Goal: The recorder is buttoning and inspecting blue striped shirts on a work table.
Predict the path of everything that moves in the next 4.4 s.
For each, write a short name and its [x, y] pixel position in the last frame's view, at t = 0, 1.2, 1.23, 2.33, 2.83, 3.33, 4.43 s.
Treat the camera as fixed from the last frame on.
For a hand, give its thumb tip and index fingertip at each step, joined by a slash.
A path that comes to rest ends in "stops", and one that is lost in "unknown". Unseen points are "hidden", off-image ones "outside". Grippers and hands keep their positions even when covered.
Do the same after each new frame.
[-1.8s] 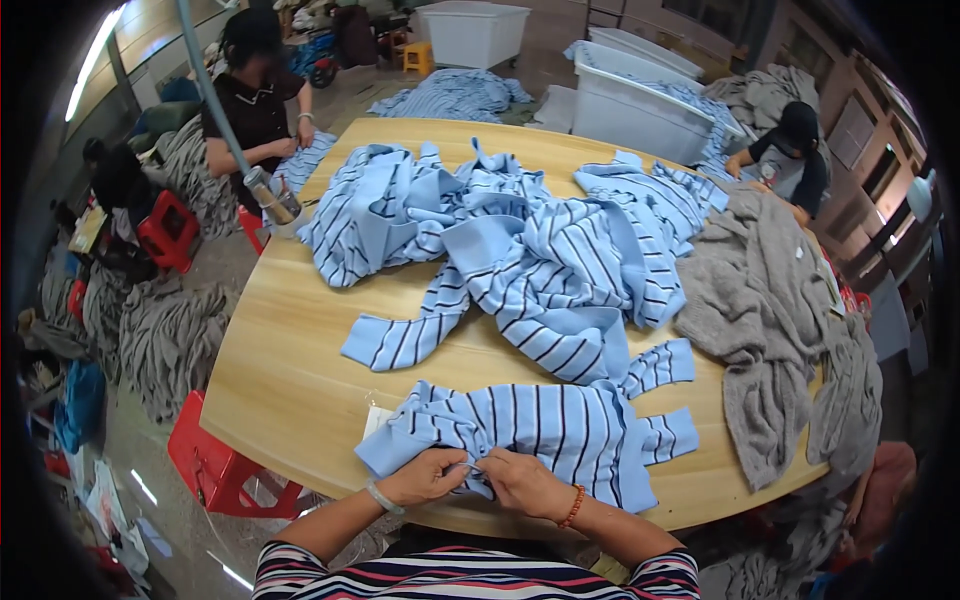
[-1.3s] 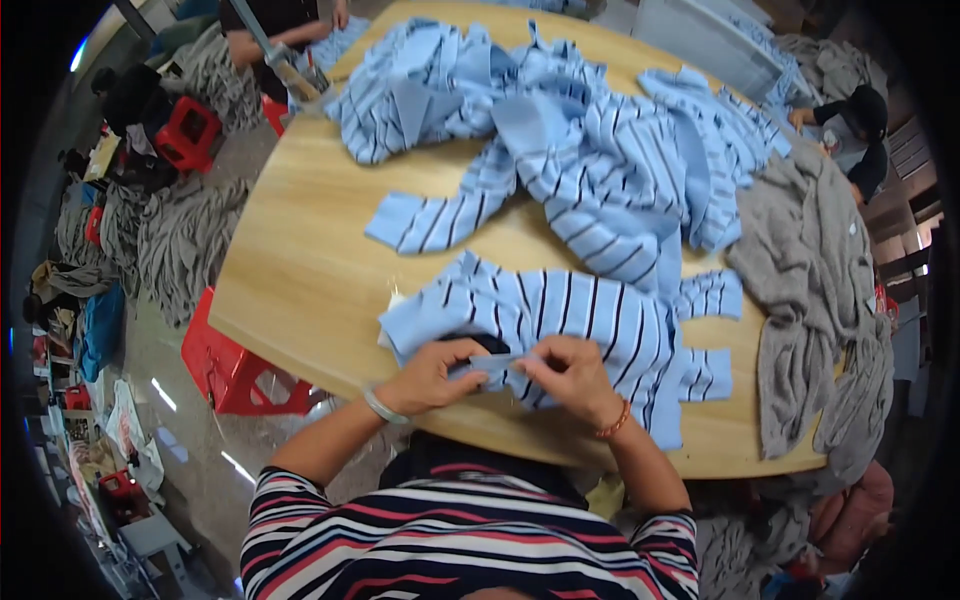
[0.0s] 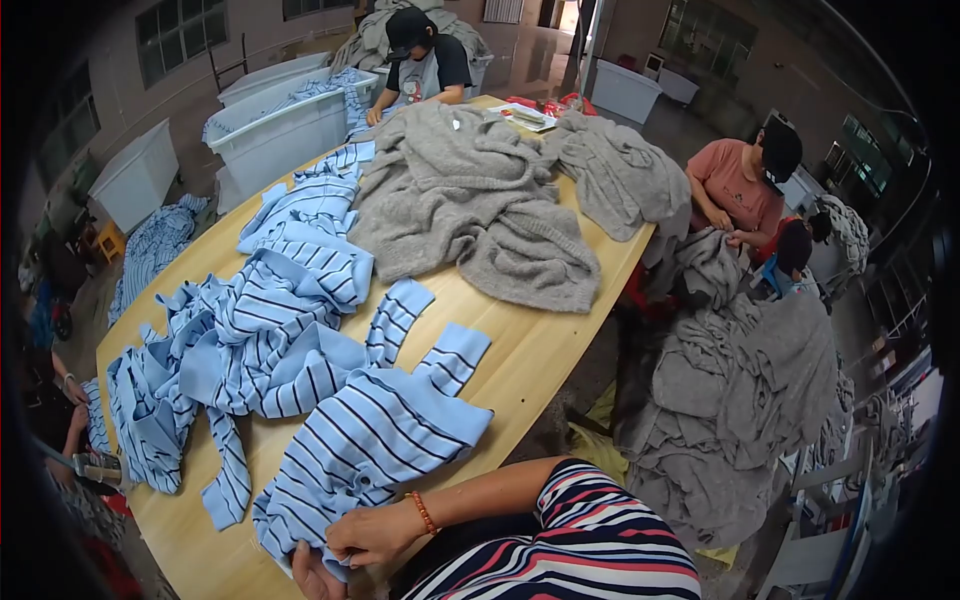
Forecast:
blue striped polo shirt: [360, 442] [303, 501] [302, 501] [324, 469] [325, 480] [320, 483] [391, 494]
left hand: [298, 546]/[308, 546] [307, 561]/[301, 545] [310, 560]/[304, 546] [340, 564]/[319, 549] [330, 551]/[327, 544] [326, 545]/[327, 542] [408, 489]/[373, 450]
right hand: [357, 565]/[351, 556] [350, 552]/[334, 553] [348, 553]/[332, 554] [338, 548]/[319, 538] [345, 535]/[332, 535] [342, 529]/[333, 530] [453, 510]/[385, 442]

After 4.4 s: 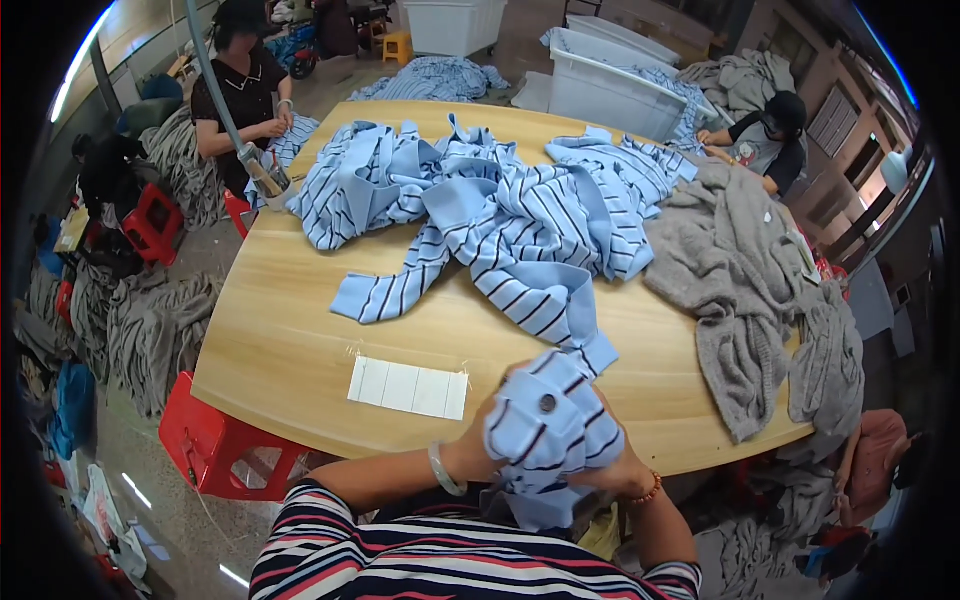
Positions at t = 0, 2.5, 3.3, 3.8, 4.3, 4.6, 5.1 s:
blue striped polo shirt: [547, 427] [606, 176] stops
blue striped polo shirt: [537, 277] [443, 384] [438, 339] [447, 345] [463, 353] [453, 356] [442, 317]
left hand: [549, 435]/[558, 385] [343, 373]/[360, 358] [356, 293]/[325, 246] [393, 306]/[415, 296] [446, 341]/[446, 297] [438, 333]/[434, 288] [447, 185]/[458, 199]
right hand: [563, 480]/[573, 389] [544, 380]/[535, 331] [572, 392]/[569, 382] [477, 404]/[493, 325] [478, 384]/[488, 330] [478, 407]/[477, 354] [489, 399]/[497, 350]

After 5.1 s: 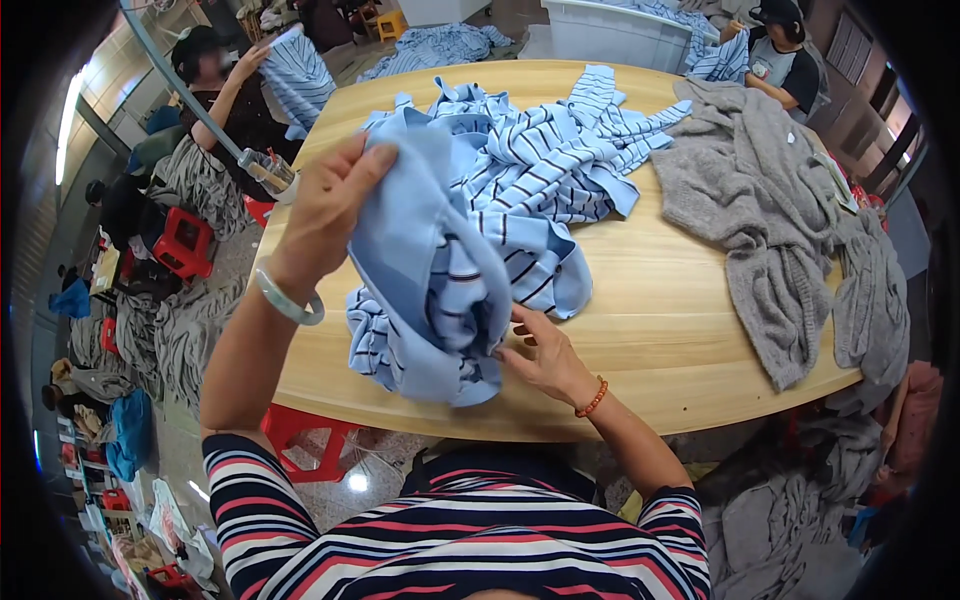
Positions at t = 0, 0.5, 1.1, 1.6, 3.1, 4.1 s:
blue striped polo shirt: [442, 277] [511, 150] [497, 312] [497, 329] [503, 321] [512, 320]
right hand: [502, 357]/[506, 305] [557, 275]/[551, 249] [644, 324]/[647, 302] [603, 354]/[622, 316] [542, 377]/[529, 365] [528, 388]/[518, 377]

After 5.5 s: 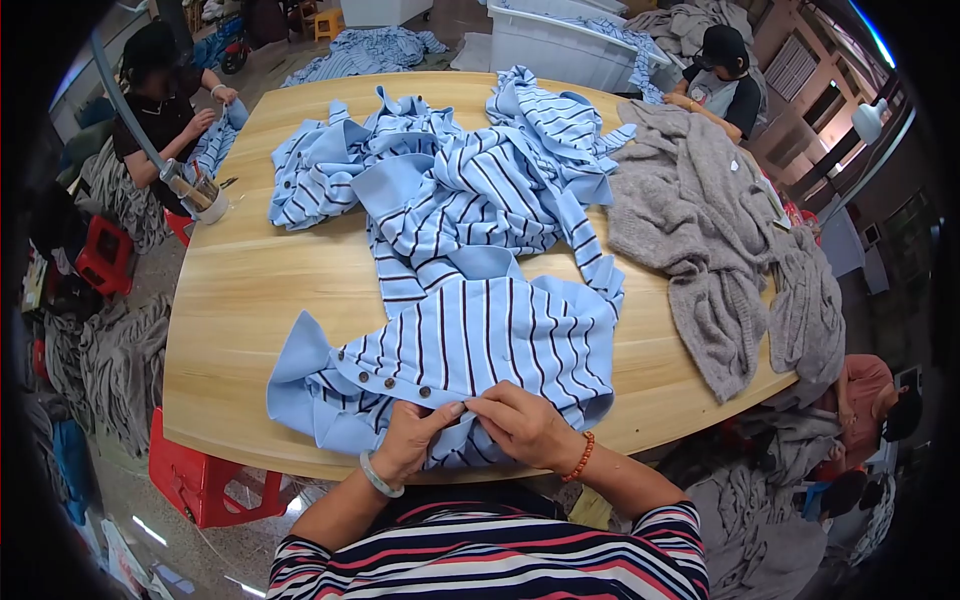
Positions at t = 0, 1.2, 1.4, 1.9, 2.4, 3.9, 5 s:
blue striped polo shirt: [473, 348] [459, 361] [456, 363] [455, 365] [459, 366] [441, 365] [453, 374]
left hand: [459, 406]/[460, 388] [480, 439]/[470, 423] [475, 428]/[457, 432] [466, 421]/[450, 432] [465, 414]/[453, 427] [464, 408]/[463, 420] [464, 438]/[451, 443]
right hand: [483, 419]/[473, 402] [494, 418]/[482, 398] [489, 421]/[482, 403] [495, 416]/[480, 405] [494, 418]/[486, 414] [481, 440]/[476, 436] [477, 433]/[473, 426]

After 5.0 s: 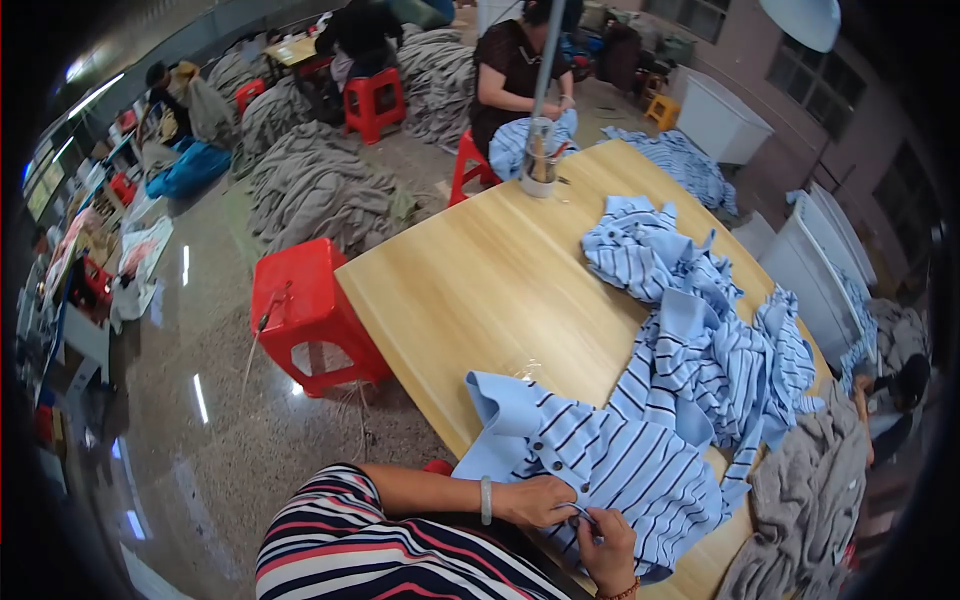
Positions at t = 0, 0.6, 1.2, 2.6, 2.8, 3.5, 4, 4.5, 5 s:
left hand: [572, 517]/[555, 511] [568, 513]/[544, 507] [537, 507]/[535, 503] [530, 498]/[546, 500] [539, 478]/[541, 480] [547, 493]/[538, 494] [544, 489]/[539, 487] [549, 488]/[538, 489] [552, 483]/[551, 482]
right hand: [586, 521]/[591, 515] [585, 523]/[583, 514] [580, 517]/[588, 512] [537, 530]/[543, 523] [535, 522]/[543, 512] [553, 507]/[566, 490] [558, 501]/[563, 487] [562, 502]/[562, 489] [570, 495]/[570, 498]

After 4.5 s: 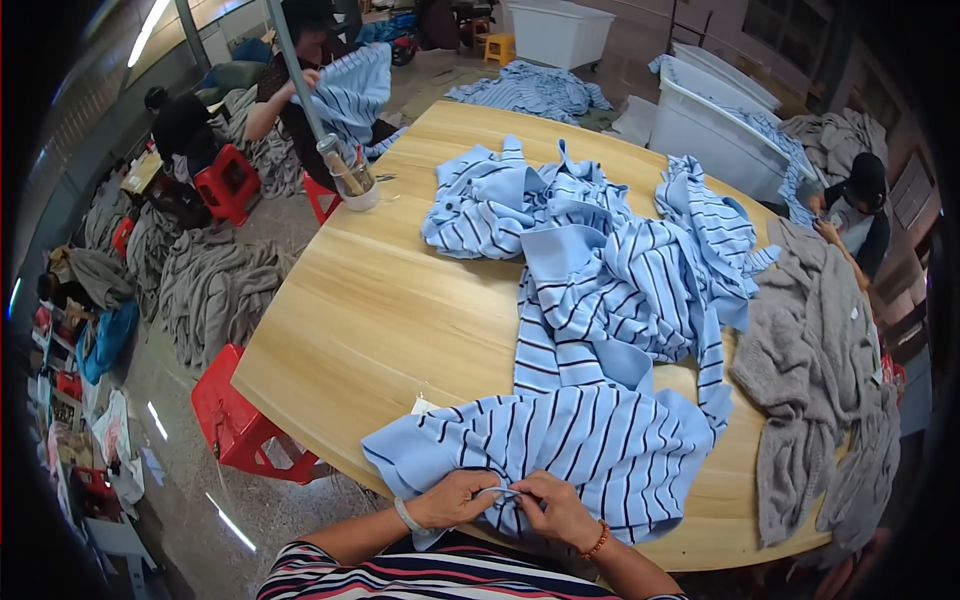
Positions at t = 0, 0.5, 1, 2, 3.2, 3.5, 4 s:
blue striped polo shirt: [562, 450] [558, 452] [545, 457] [536, 462] [577, 449] stops
left hand: [498, 493]/[491, 498] [502, 486]/[503, 483] [470, 508]/[474, 506] [473, 524]/[475, 515] [443, 492]/[445, 491] [443, 490]/[436, 497] [446, 499]/[439, 497]
right hand: [521, 499]/[513, 488] [524, 490]/[528, 492] [508, 498]/[498, 481] [496, 529]/[490, 522] [471, 518]/[473, 509] stops

